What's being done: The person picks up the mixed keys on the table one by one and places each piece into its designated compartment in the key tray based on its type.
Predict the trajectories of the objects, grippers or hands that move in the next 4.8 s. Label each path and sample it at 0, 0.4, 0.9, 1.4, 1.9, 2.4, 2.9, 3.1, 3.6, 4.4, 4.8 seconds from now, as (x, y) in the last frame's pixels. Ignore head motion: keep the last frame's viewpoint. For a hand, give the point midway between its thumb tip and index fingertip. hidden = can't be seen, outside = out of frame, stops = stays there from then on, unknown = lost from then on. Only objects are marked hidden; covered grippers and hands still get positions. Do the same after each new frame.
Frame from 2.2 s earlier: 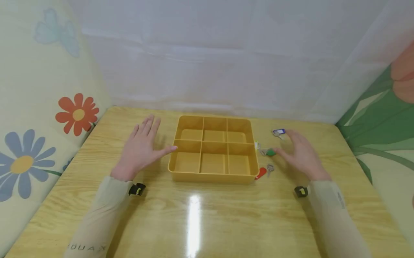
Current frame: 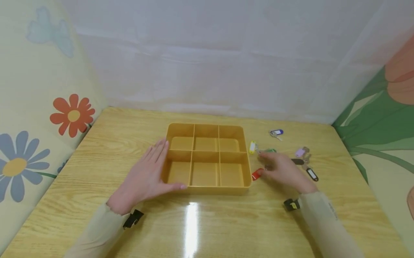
key with red tag: (258, 173) (260, 172) (260, 172) (258, 170) (260, 165) (259, 159) (260, 153) (261, 152) (263, 147) (263, 141) (262, 138)
right hand: (251, 163) (251, 170) (252, 172) (253, 171) (255, 165) (256, 159) (257, 154) (258, 153) (259, 148) (259, 141) (258, 139)

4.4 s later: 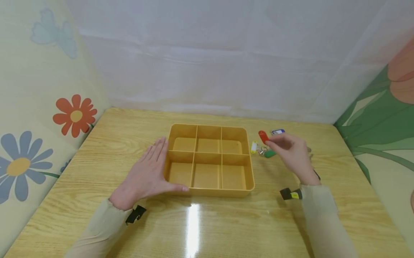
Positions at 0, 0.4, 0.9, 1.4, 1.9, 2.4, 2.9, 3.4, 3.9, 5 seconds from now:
key with red tag: (264, 140) (264, 138) (262, 137) (259, 134) (257, 133) (256, 132) (253, 129) (253, 125) (251, 119) (247, 118)
right hand: (260, 141) (260, 139) (258, 138) (256, 135) (254, 135) (252, 133) (250, 130) (249, 126) (247, 121) (244, 120)

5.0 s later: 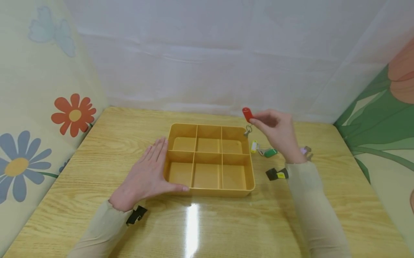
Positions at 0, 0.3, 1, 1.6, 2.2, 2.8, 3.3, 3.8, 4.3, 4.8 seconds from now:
key with red tag: (248, 118) (246, 120) (242, 127) (228, 147) stops
right hand: (244, 119) (242, 121) (238, 129) (237, 127) (239, 127) (243, 127) (248, 128) (252, 129) (257, 131) (260, 132)

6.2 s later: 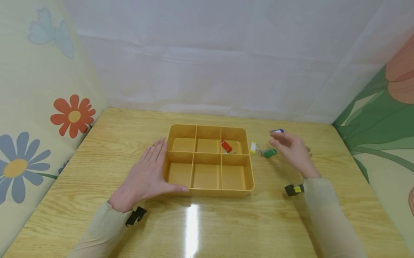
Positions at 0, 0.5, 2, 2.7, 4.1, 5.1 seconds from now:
right hand: (263, 137) (263, 142) (264, 152) (264, 157) (264, 153) (264, 149)

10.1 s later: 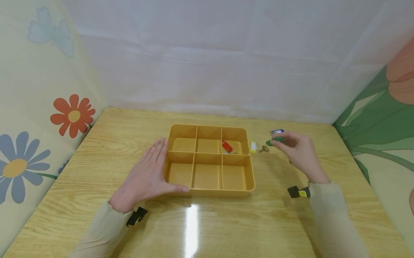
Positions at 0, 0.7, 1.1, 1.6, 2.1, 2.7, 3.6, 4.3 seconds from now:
key with green tag: (270, 143) (270, 142) (269, 142) (267, 142) (267, 142) (267, 143) (263, 145) (260, 148)
right hand: (265, 141) (264, 141) (264, 140) (262, 140) (262, 140) (262, 141) (258, 145) (254, 148)

